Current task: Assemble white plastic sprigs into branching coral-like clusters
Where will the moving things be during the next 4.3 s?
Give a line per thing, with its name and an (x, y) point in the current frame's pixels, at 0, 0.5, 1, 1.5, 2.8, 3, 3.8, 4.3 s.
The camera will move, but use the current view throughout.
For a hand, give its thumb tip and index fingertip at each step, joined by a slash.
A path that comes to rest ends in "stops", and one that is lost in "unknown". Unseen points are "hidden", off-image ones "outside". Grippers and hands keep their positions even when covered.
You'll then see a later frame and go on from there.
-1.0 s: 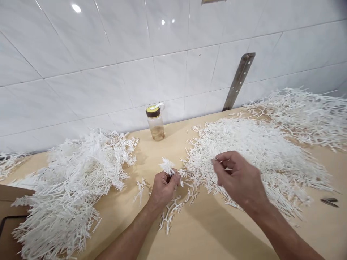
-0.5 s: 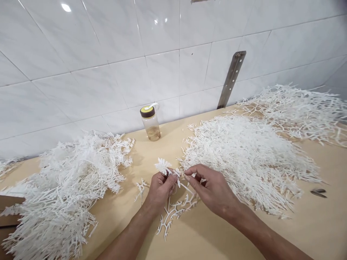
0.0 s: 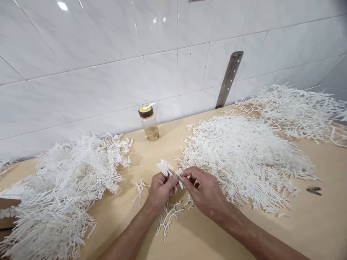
white plastic branching stem with sprigs: (172, 186) (173, 188) (170, 187) (172, 187) (176, 192) (176, 192) (179, 188) (182, 188)
left hand: (180, 174)/(178, 185) (179, 176)/(177, 183) (175, 170)/(174, 175) (180, 175)/(179, 178) (184, 179)/(184, 182) (183, 179)/(184, 184) (185, 180)/(183, 187) (187, 182)/(181, 191)
right hand: (183, 177)/(182, 180) (184, 181)/(184, 185) (180, 194)/(180, 197) (210, 156)/(206, 155) (191, 183)/(188, 184) (191, 183)/(188, 184) (192, 183)/(191, 187) (190, 181)/(188, 185)

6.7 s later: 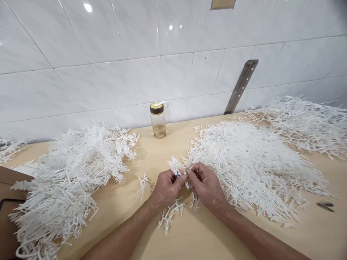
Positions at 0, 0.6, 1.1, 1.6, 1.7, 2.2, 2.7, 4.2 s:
white plastic branching stem with sprigs: (177, 185) (176, 184) (170, 179) (158, 178) (159, 178) (174, 185) (180, 193) (177, 188)
left hand: (188, 175)/(183, 184) (179, 164)/(181, 170) (165, 157)/(173, 167) (160, 152)/(165, 159) (165, 154)/(168, 161) (186, 170)/(181, 180) (191, 179)/(182, 189) (180, 168)/(183, 167)
right hand: (187, 170)/(190, 174) (217, 155)/(219, 152) (205, 166)/(202, 166) (186, 184)/(179, 181) (195, 171)/(189, 159) (198, 167)/(190, 159) (194, 172)/(188, 160) (185, 170)/(184, 171)

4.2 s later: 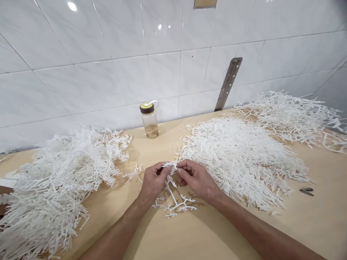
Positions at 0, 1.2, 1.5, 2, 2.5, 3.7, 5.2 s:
left hand: (172, 167)/(175, 166) (172, 172)/(176, 173) (172, 171)/(174, 175) (172, 170)/(171, 177) (176, 170)/(175, 173) (171, 167)/(172, 169) (175, 172)/(177, 173)
right hand: (176, 168)/(176, 169) (181, 167)/(182, 173) (181, 171)/(180, 172) (178, 173)/(179, 177) (179, 170)/(179, 174) (186, 163)/(189, 164) (180, 172)/(182, 179)

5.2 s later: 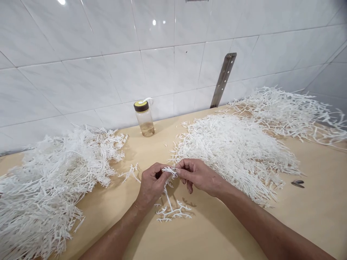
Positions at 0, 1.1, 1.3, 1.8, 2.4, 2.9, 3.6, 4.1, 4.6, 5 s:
white plastic branching stem with sprigs: (168, 192) (163, 188) (165, 188) (168, 192) (170, 195) (168, 195) (170, 194) (170, 198) stops
left hand: (170, 170)/(172, 171) (164, 167)/(164, 171) (166, 166)/(167, 169) (170, 170)/(170, 175) (172, 172)/(172, 178) (170, 171)/(170, 176) (171, 172)/(176, 172) (172, 173)/(173, 180) (172, 176)/(174, 183) (171, 178)/(171, 187)
right hand: (175, 170)/(177, 176) (183, 165)/(185, 167) (187, 157)/(189, 158) (194, 151)/(192, 149) (180, 170)/(175, 172) (180, 171)/(178, 174) (201, 149)/(196, 146) (180, 171)/(175, 173) (181, 173)/(181, 178) (181, 174)/(178, 179)

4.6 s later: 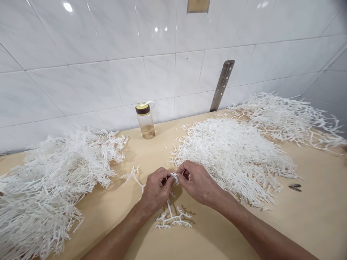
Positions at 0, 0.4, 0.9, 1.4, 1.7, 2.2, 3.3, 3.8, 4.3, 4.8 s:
left hand: (172, 177)/(173, 185) (171, 179)/(171, 189) (177, 180)/(176, 187) (171, 178)/(174, 186) (172, 179)/(175, 185) (172, 180)/(174, 189) (173, 177)/(171, 185) (179, 179)/(175, 187) (168, 178)/(172, 183) (171, 179)/(172, 186)
right hand: (181, 174)/(181, 179) (181, 176)/(178, 181) (195, 154)/(195, 156) (183, 164)/(180, 165) (178, 175)/(176, 181) (180, 177)/(176, 181) (181, 173)/(179, 178) (194, 159)/(193, 161) (179, 167)/(179, 171) (177, 172)/(175, 178)

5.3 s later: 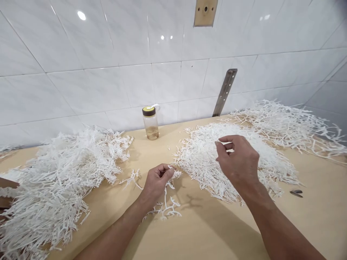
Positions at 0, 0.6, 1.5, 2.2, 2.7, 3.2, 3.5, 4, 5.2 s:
right hand: (218, 143)/(219, 142) (181, 171)/(179, 174) (184, 165)/(183, 167) (179, 171)/(178, 175) (180, 169)/(179, 171) (180, 168)/(177, 168) (180, 169)/(178, 170) (183, 171)/(180, 174) (184, 168)/(180, 168)

